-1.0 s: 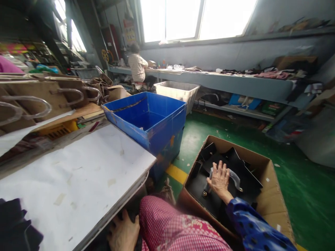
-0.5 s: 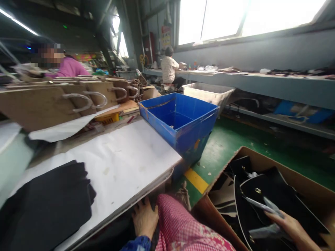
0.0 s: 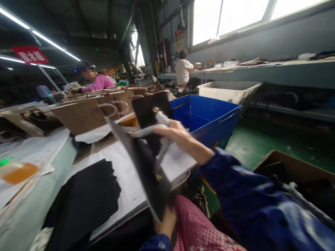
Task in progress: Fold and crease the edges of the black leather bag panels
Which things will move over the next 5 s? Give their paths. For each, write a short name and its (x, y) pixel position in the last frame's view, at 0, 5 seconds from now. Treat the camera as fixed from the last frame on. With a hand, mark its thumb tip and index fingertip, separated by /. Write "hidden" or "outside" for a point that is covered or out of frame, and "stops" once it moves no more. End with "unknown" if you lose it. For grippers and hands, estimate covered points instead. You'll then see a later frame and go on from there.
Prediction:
black leather bag panel with wrapped handles: (148, 153) (114, 170)
right hand: (148, 124)/(156, 133) (169, 113)/(167, 114)

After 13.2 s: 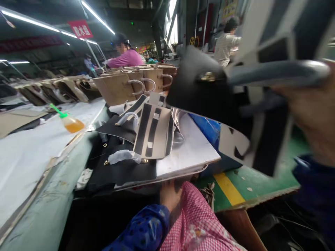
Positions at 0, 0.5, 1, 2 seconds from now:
left hand: (180, 189)/(173, 179) (178, 188)/(172, 178) (183, 189)/(182, 184) (215, 155)/(214, 144)

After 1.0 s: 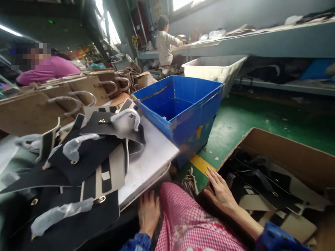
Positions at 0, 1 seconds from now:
left hand: (156, 198)/(155, 193) (174, 151)/(171, 140)
right hand: (206, 188)/(204, 174) (254, 187)/(266, 176)

